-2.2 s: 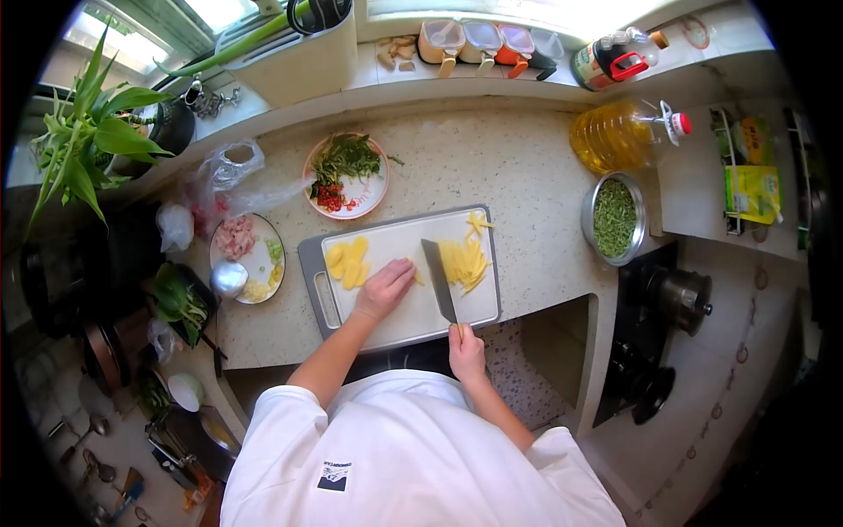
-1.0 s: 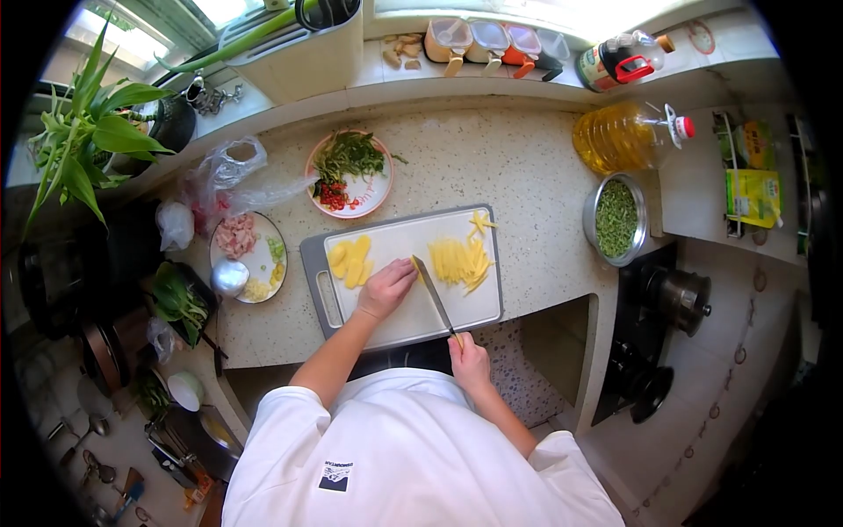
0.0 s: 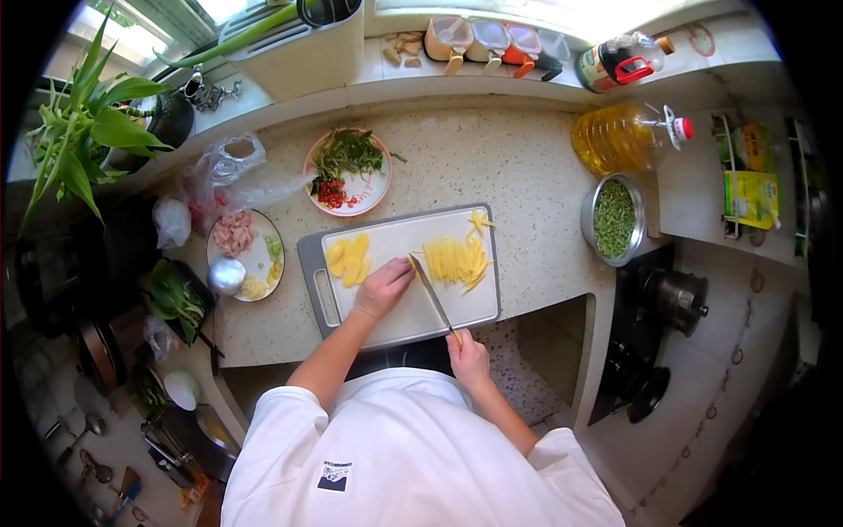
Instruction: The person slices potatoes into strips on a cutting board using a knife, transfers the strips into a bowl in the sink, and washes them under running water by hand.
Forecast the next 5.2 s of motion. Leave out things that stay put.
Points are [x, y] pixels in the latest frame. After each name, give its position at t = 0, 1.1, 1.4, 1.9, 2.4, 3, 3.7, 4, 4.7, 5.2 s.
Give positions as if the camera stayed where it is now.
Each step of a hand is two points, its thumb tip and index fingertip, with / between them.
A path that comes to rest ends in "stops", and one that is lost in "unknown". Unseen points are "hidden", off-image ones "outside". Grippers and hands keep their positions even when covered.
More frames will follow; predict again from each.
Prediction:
cleaver with wooden handle: [432, 294] [432, 294] [430, 291] [433, 293] [431, 297] [449, 282] [426, 284] [453, 275] [459, 285] [429, 290]
bunch of potato strips: [441, 260] [441, 260] [441, 260] [441, 260] [441, 260] [441, 260] [441, 260] [447, 261] [463, 264] [424, 269]
left hand: [407, 276]/[412, 271] [407, 276]/[412, 271] [408, 276]/[411, 272] [406, 277]/[411, 271] [407, 276]/[410, 271] [405, 278]/[413, 271] [364, 283]/[347, 255] [365, 279]/[343, 249] [378, 280]/[361, 254] [413, 301]/[414, 307]
right hand: [449, 337]/[456, 336] [448, 337]/[456, 336] [446, 332]/[454, 332] [450, 336]/[459, 338] [446, 339]/[455, 337] [455, 325]/[455, 336] [442, 327]/[449, 331] [464, 317]/[465, 325] [465, 332]/[476, 334] [449, 342]/[468, 334]

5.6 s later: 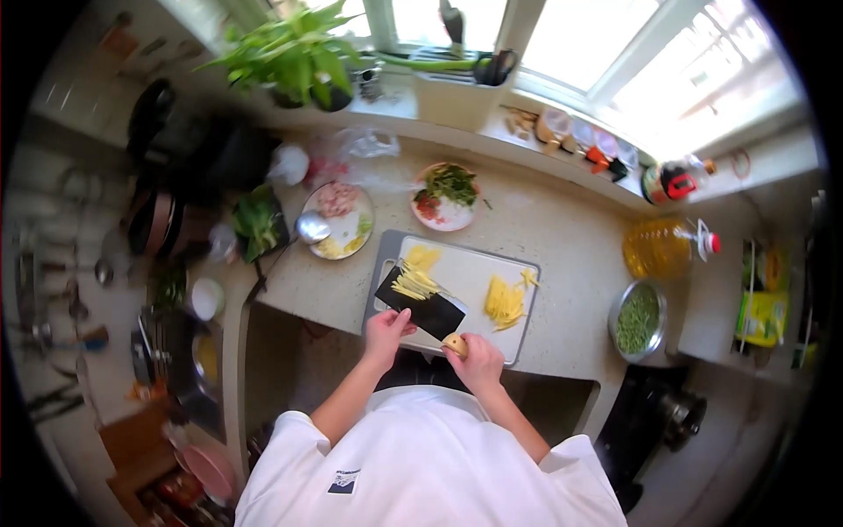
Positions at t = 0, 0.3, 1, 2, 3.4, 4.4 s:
cleaver with wooden handle: [424, 303] [366, 333] [255, 370] [194, 380] [192, 384] [401, 389]
bunch of potato strips: [415, 282] [346, 321] [240, 364] [176, 373] [160, 372] hidden
left hand: [407, 308]/[408, 320] [356, 351]/[362, 357] [219, 411]/[215, 402] [184, 377]/[181, 373] [155, 393]/[157, 384] [304, 365]/[308, 352]
right hand: [446, 350]/[462, 341] [409, 366]/[418, 352] [288, 389]/[287, 376] [204, 387]/[202, 376] [202, 389]/[205, 381] [400, 429]/[404, 438]

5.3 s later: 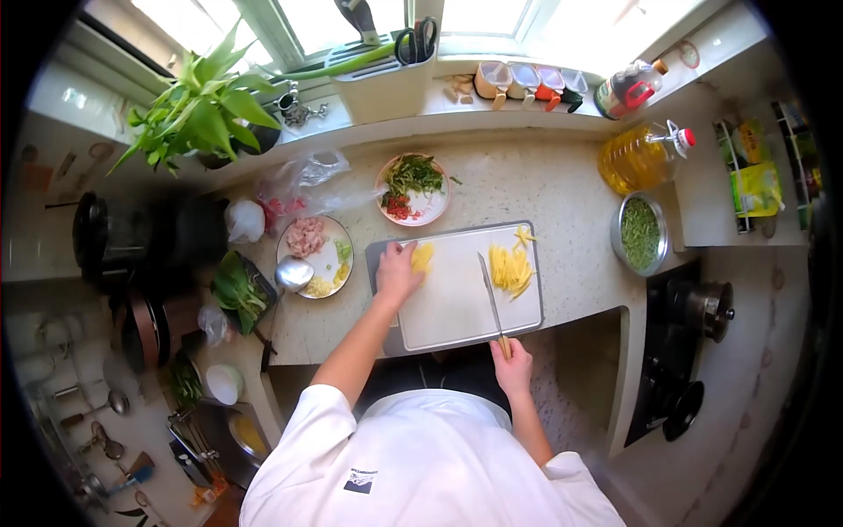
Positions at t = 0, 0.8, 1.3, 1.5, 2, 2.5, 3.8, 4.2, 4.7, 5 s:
cleaver with wooden handle: [491, 298] [496, 285] [488, 285] [487, 286] [488, 288] [491, 287] [469, 299] [473, 307] [467, 305] [466, 305]
pile of potato slices: [419, 258] [433, 275] [425, 283] [419, 286] [416, 282] stops
left hand: [419, 273]/[414, 243] [434, 279]/[427, 274] [441, 301]/[422, 267] [442, 302]/[431, 260] [431, 293]/[433, 271] [458, 294]/[453, 265] [446, 296]/[458, 287] stops
right hand: [492, 343]/[501, 346] [508, 325]/[515, 328] [506, 324]/[514, 325] [506, 325]/[513, 326] [505, 328]/[512, 328] [504, 327]/[509, 329] [482, 338]/[485, 335] [484, 349]/[489, 347] stops

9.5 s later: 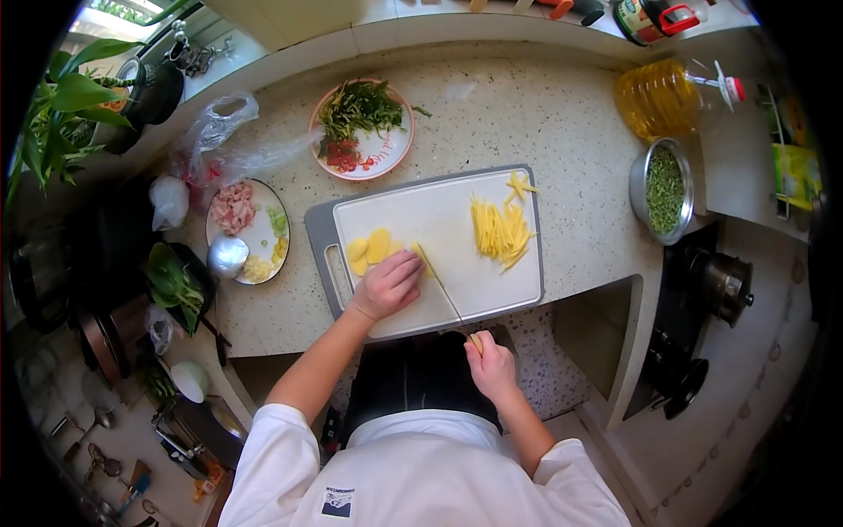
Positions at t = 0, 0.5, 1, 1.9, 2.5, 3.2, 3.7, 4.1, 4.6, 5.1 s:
cleaver with wooden handle: [443, 289] [438, 287] [457, 271] [442, 290] [438, 289] [439, 278] [496, 270] [508, 275] [482, 289] [466, 288]
small stack of potato slices: [423, 260] [423, 260] [423, 260] [423, 260] [423, 260] [423, 260] [434, 260] [442, 261] [453, 260] [454, 261]
left hand: [412, 283]/[421, 265] [412, 282]/[421, 267] [411, 283]/[420, 266] [412, 282]/[419, 268] [411, 283]/[417, 270] [413, 284]/[420, 268] [444, 282]/[454, 255] [433, 283]/[424, 256] [441, 290]/[450, 267] [440, 296]/[450, 273]
right hand: [465, 344]/[474, 340] [461, 343]/[474, 341] [467, 327]/[470, 329] [464, 344]/[474, 342] [459, 344]/[473, 344] [455, 331]/[466, 331] [502, 330]/[501, 339] [510, 334]/[508, 346] [493, 345]/[498, 345] [485, 343]/[494, 344]

